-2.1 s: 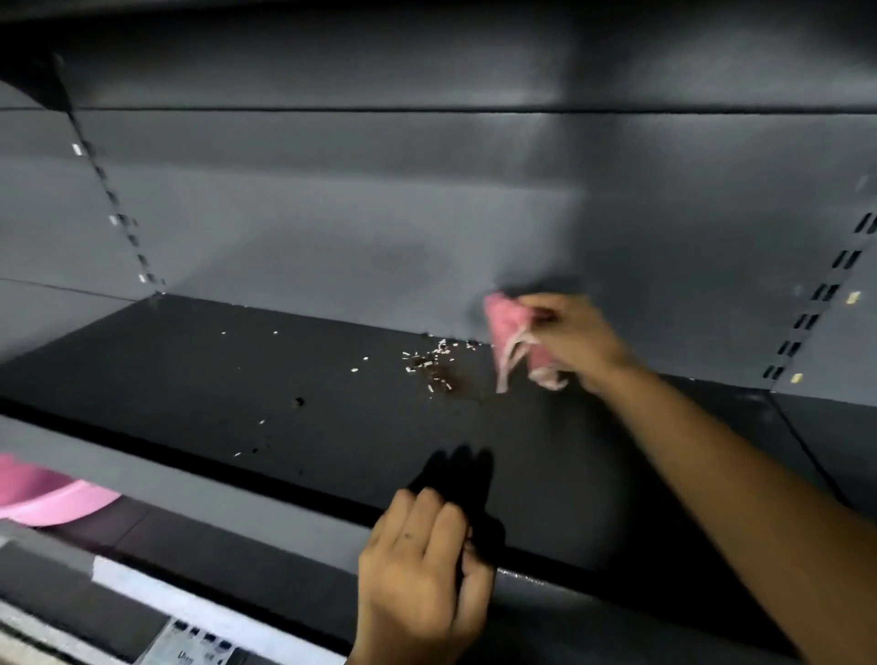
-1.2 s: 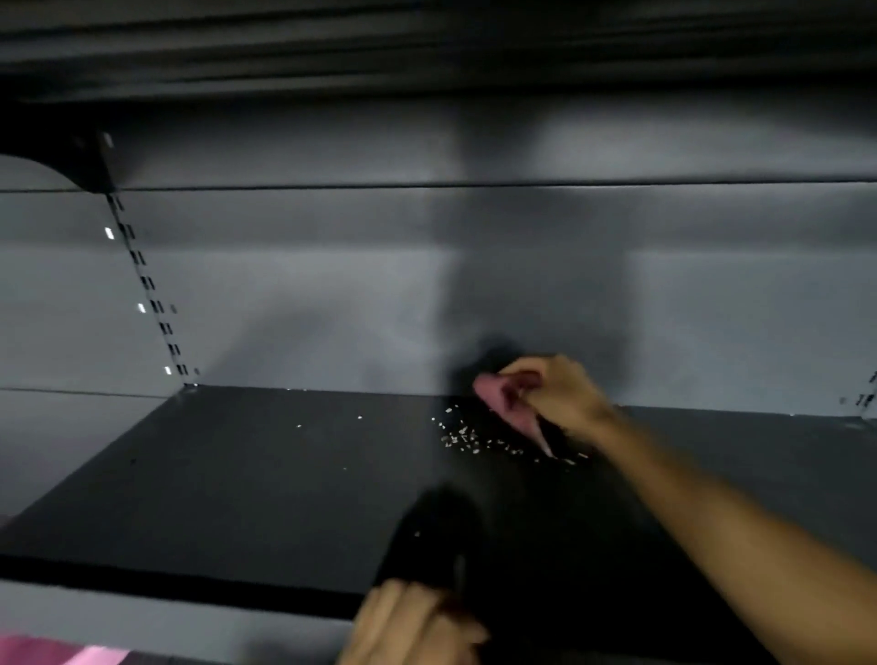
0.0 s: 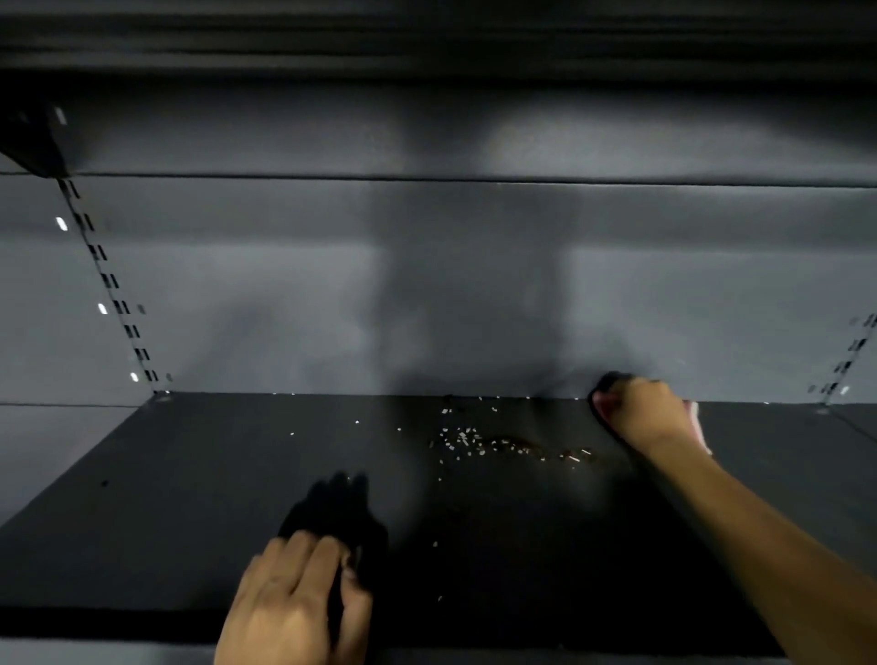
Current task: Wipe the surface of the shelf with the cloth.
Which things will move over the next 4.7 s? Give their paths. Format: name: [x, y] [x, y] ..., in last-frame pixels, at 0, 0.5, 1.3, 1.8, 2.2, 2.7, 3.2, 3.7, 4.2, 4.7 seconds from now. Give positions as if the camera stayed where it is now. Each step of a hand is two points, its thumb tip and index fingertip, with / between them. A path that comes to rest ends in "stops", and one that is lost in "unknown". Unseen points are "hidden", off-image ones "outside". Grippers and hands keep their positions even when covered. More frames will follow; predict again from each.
pink cloth with white trim: [608, 406] [540, 391] [630, 374] [585, 453] [532, 420] [540, 486] [590, 525] [431, 604] [521, 610] [264, 579]
pile of crumbs and dirt: [488, 444] [488, 444] [488, 444] [466, 447] [398, 459] stops
left hand: [347, 566]/[342, 567] [344, 564]/[336, 566] [339, 571]/[327, 587] [344, 563]/[333, 582] [341, 568]/[329, 584] [341, 566]/[331, 582] [335, 579]/[327, 605] [321, 598]/[314, 631] [327, 610]/[318, 638] [241, 626]/[256, 647]
right hand: [601, 393]/[607, 395] [540, 382]/[530, 380] [636, 368]/[613, 349] [570, 469]/[548, 431] [537, 400]/[512, 366] [534, 516]/[529, 443] [599, 511]/[565, 486] [440, 608]/[418, 610] [545, 658]/[505, 637] [292, 601]/[279, 631]

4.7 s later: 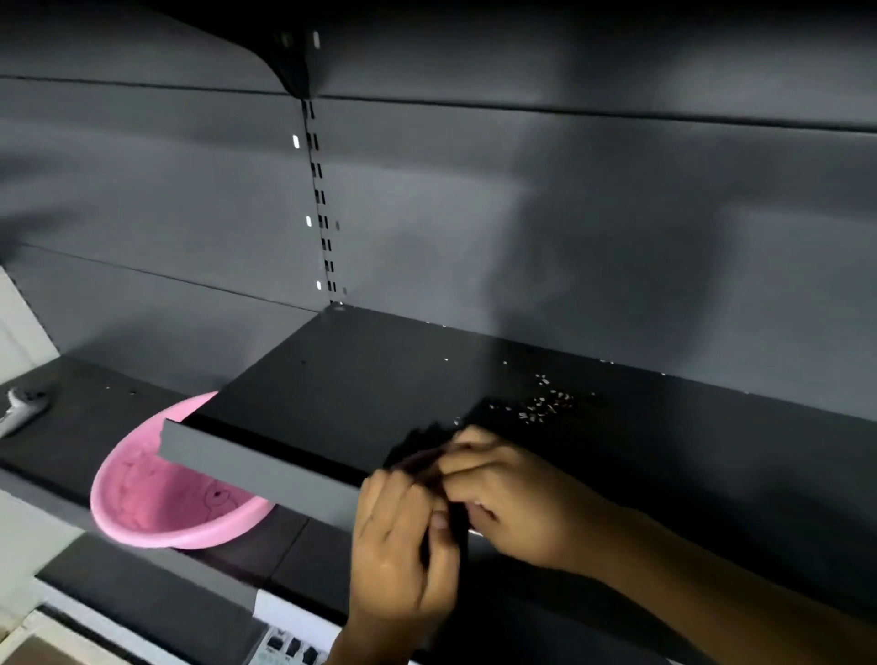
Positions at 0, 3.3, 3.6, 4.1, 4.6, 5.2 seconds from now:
pink cloth with white trim: [436, 466] [468, 346] [467, 327] [476, 343] [394, 308] [398, 381]
pile of crumbs and dirt: [544, 402] [544, 402] [544, 402] [544, 402] [544, 402] [427, 391]
left hand: [433, 492]/[440, 513] [308, 434]/[309, 425] [285, 427]/[292, 432] [288, 430]/[285, 443] [287, 459]/[281, 456] [230, 427]/[223, 440]
right hand: [458, 491]/[445, 511] [478, 353]/[471, 339] [487, 324]/[458, 304] [475, 330]/[487, 346] [409, 294]/[382, 292] [404, 387]/[408, 356]

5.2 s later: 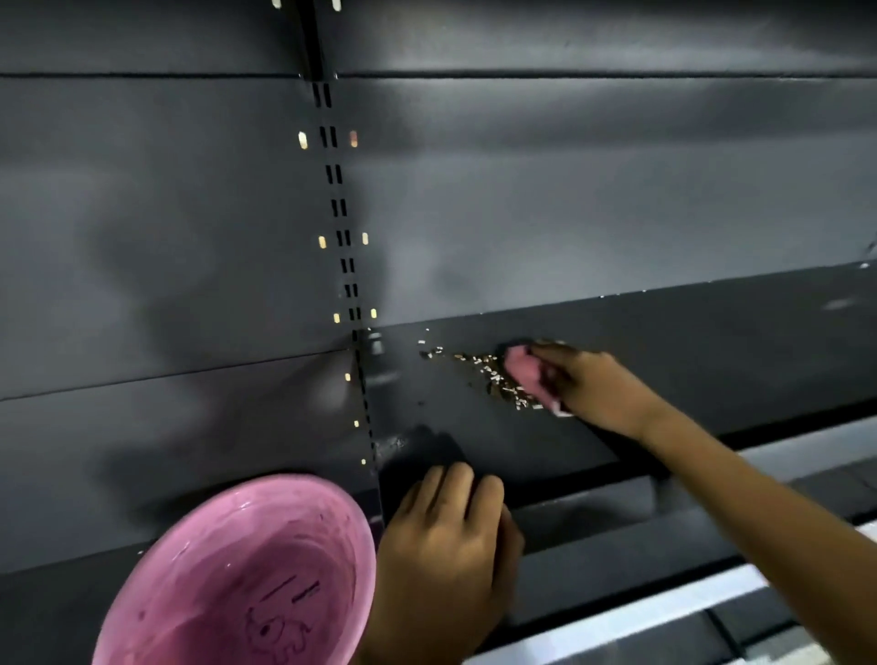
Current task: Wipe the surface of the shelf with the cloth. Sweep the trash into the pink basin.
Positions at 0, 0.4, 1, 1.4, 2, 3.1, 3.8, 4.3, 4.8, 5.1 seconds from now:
pink cloth with white trim: [532, 374] hidden hidden hidden [507, 311] [450, 377] [324, 497] [513, 326] [310, 453] [483, 404]
pink plastic basin: [244, 592] hidden hidden hidden [361, 584] [370, 535] [374, 544] [381, 559] [375, 567] [373, 570]
pile of crumbs and dirt: [500, 380] [485, 381] [397, 517] outside stops

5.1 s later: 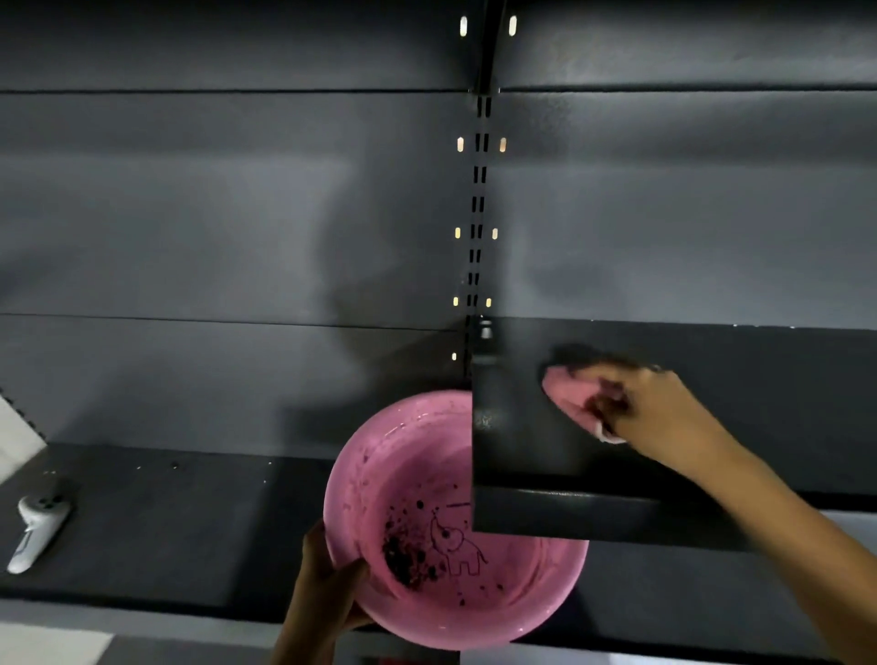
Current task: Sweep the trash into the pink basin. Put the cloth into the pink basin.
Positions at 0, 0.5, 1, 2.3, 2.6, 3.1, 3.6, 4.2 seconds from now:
pink cloth with white trim: [580, 399] [405, 421] [440, 399] [385, 417] [373, 454] [354, 486] [376, 443] [388, 489]
pink plastic basin: [449, 522] [426, 541] [399, 553] stops
left hand: [379, 562]/[354, 511] [352, 588]/[318, 539] [372, 485]/[310, 450] [308, 425]/[313, 435] [302, 398]/[304, 408] [326, 405]/[358, 404] [364, 434]/[360, 424] [353, 464]/[352, 461]
right hand: [599, 398]/[570, 374] [421, 397]/[397, 381] [443, 391]/[420, 354] [407, 334]/[424, 354] [397, 362]/[413, 385] [352, 424]/[352, 407] [393, 361]/[434, 307] [389, 441]/[384, 438]

